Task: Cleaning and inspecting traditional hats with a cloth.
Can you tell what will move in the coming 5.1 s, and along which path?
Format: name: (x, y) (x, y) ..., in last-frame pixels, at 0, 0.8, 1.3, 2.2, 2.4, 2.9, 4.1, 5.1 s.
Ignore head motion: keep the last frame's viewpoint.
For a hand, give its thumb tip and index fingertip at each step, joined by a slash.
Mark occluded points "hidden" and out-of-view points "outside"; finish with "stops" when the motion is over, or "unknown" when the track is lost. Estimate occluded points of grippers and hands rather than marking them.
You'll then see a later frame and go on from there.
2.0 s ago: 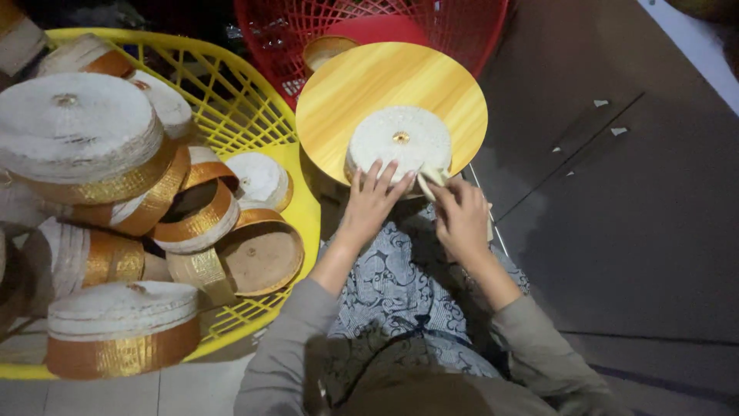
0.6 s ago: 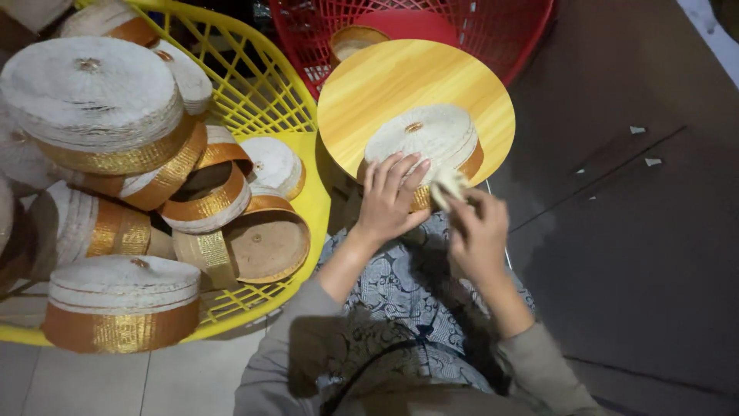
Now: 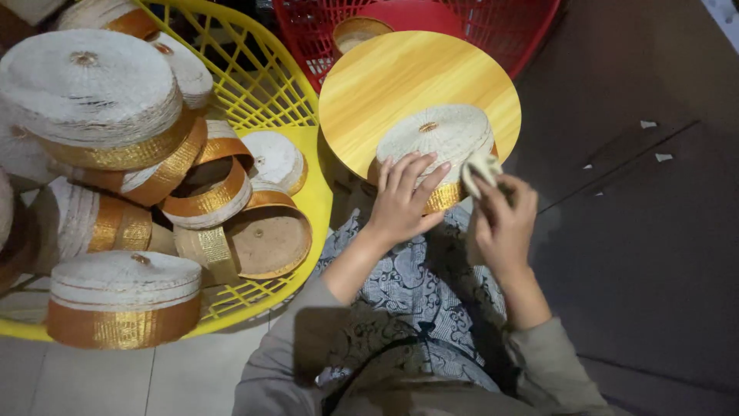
white hat with gold band: (436, 155) (428, 149) (430, 151) (412, 141) (417, 136) (407, 135) (403, 141) (415, 152)
pale yellow cloth: (480, 172) (463, 175) (503, 152) (471, 169) (451, 174) (449, 171) (448, 170) (475, 158)
left hand: (444, 214)/(446, 167) (446, 209)/(439, 158) (426, 208)/(427, 157) (416, 195)/(416, 132) (430, 194)/(445, 141) (439, 192)/(462, 155) (425, 205)/(429, 149) (430, 224)/(435, 172)
right hand: (480, 208)/(479, 183) (463, 208)/(463, 191) (495, 182)/(498, 157) (469, 196)/(471, 174) (453, 204)/(450, 178) (452, 199)/(453, 176) (453, 196)/(452, 172) (472, 190)/(471, 165)

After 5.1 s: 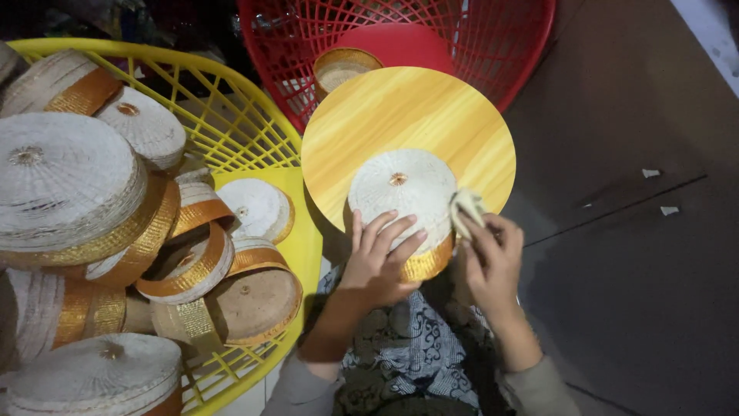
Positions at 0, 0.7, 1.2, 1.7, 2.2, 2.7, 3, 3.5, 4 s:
white hat with gold band: (402, 208) (401, 202) (407, 193) (404, 204) (396, 218) (388, 200) (400, 219) (390, 210) (383, 199)
pale yellow cloth: (466, 211) (456, 217) (427, 237) (438, 222) (475, 206) (431, 228) (475, 206) (464, 216) (426, 236)
left hand: (422, 281)/(423, 235) (421, 273)/(418, 222) (414, 258)/(416, 208) (412, 267)/(404, 208) (386, 271)/(370, 215) (402, 265)/(405, 213) (397, 278)/(389, 219) (399, 267)/(395, 224) (410, 262)/(412, 216)
right hand: (465, 245)/(462, 220) (460, 251)/(454, 231) (429, 266)/(423, 245) (447, 251)/(444, 234) (474, 234)/(472, 213) (433, 260)/(429, 239) (473, 237)/(472, 215) (462, 247)/(460, 228) (431, 264)/(428, 240)

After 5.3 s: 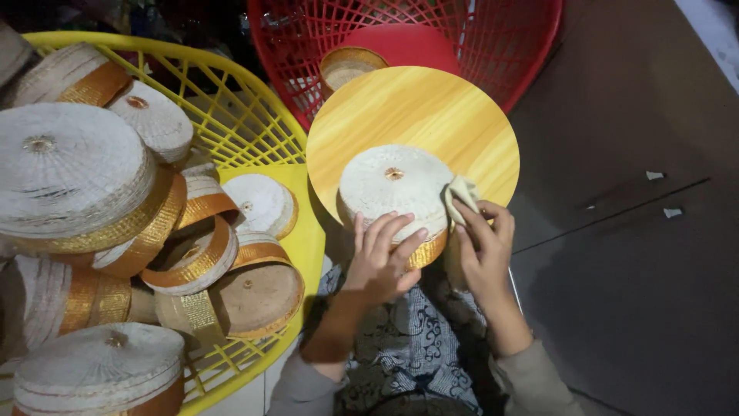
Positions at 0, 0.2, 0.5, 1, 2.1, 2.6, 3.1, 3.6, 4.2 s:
white hat with gold band: (395, 201) (400, 194) (398, 214) (392, 222) (403, 188) (402, 189) (389, 174) (386, 170) (358, 136)
pale yellow cloth: (461, 199) (434, 215) (465, 199) (439, 204) (430, 231) (463, 170) (478, 187) stops
left hand: (416, 269)/(424, 232) (418, 262)/(429, 228) (411, 286)/(412, 249) (341, 231)/(336, 221) (407, 250)/(417, 223) (384, 257)/(391, 242) (362, 229)/(341, 181) (336, 197)/(329, 178) (354, 174)/(318, 156)
right hand: (459, 227)/(457, 203) (440, 244)/(437, 228) (467, 231)/(462, 207) (444, 236)/(438, 214) (424, 264)/(419, 242) (464, 204)/(463, 180) (446, 179)/(452, 148) (421, 191)/(445, 151) (382, 177)/(394, 137)

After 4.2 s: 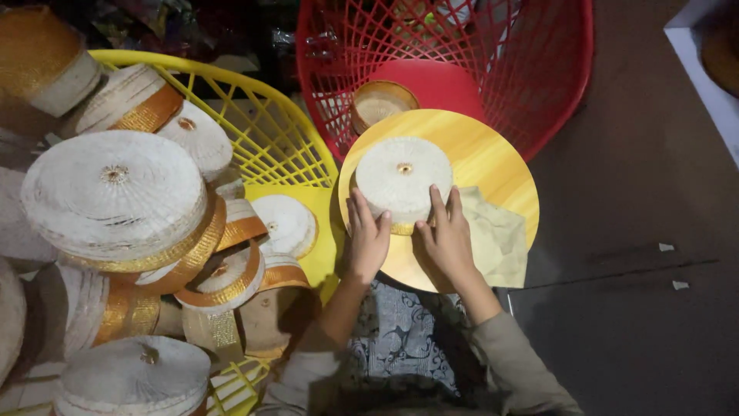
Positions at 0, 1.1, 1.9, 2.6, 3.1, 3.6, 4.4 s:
white hat with gold band: (403, 185) (424, 155) stops
white hat with gold band: (115, 199) (115, 199) (137, 194) (133, 192) (265, 167) (433, 221) (430, 239)
left hand: (389, 214)/(354, 191) (352, 259)/(349, 226) (226, 265)/(137, 261) (224, 280)/(143, 267) (310, 279)/(238, 250) (442, 281)/(409, 242) (444, 256)/(413, 219)
right hand: (418, 223)/(436, 186) (354, 260)/(358, 223) (212, 255)/(185, 208) (204, 263)/(190, 224) (308, 259)/(313, 228) (471, 290)/(504, 258) (457, 241)/(477, 203)

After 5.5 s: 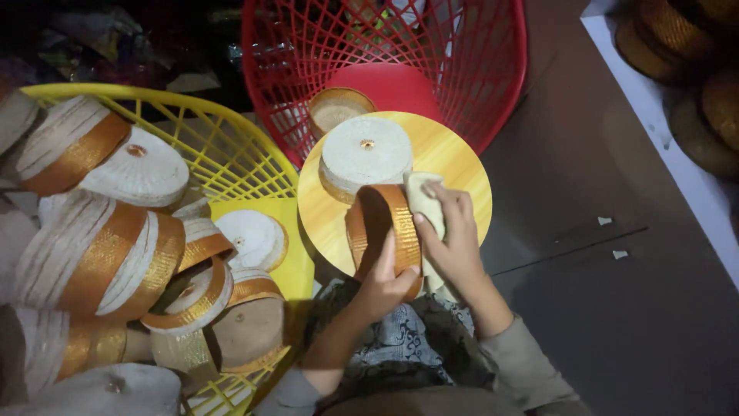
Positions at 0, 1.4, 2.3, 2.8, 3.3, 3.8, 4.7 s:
pale yellow cloth: (424, 208) (442, 230) (429, 234) (432, 234) (458, 236) (442, 244) (463, 242)
white hat with gold band: (385, 237) (399, 246) (386, 242) (393, 241) (409, 253) (403, 241) (417, 249)
left hand: (416, 266)/(410, 221) (425, 279)/(428, 234) (426, 268)/(422, 219) (427, 267)/(428, 225) (428, 290)/(432, 240) (414, 248)/(415, 223) (424, 294)/(436, 257)
right hand: (418, 220)/(425, 190) (431, 248)/(439, 216) (421, 259)/(423, 230) (427, 262)/(430, 234) (450, 238)/(456, 211) (436, 273)/(437, 246) (457, 252)/(458, 226)

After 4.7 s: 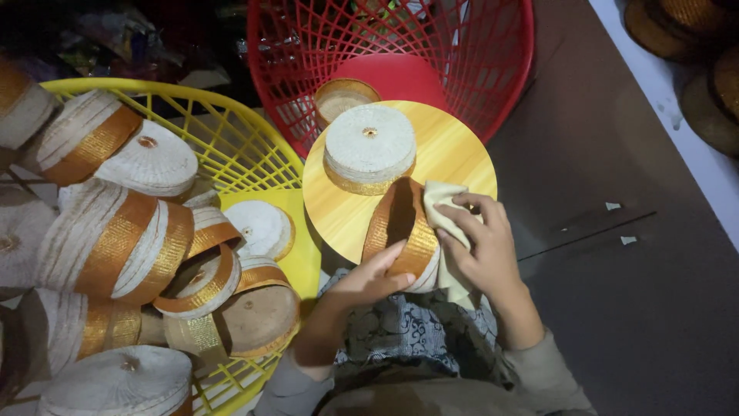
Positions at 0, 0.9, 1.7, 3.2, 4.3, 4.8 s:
pale yellow cloth: (448, 225) (419, 269) (453, 284) (452, 270) (434, 286) (462, 267)
white hat with gold band: (404, 235) (401, 232) (402, 265) (407, 247) (413, 257) (411, 259)
left hand: (411, 278)/(424, 242) (412, 284)/(408, 241) (423, 320)/(427, 289) (419, 310)/(423, 287) (411, 296)/(412, 250) (427, 315)/(430, 272)
right hand: (441, 234)/(441, 208) (413, 292)/(410, 269) (444, 300)/(446, 278) (442, 292)/(446, 268) (427, 309)/(428, 285) (457, 282)/(464, 258)

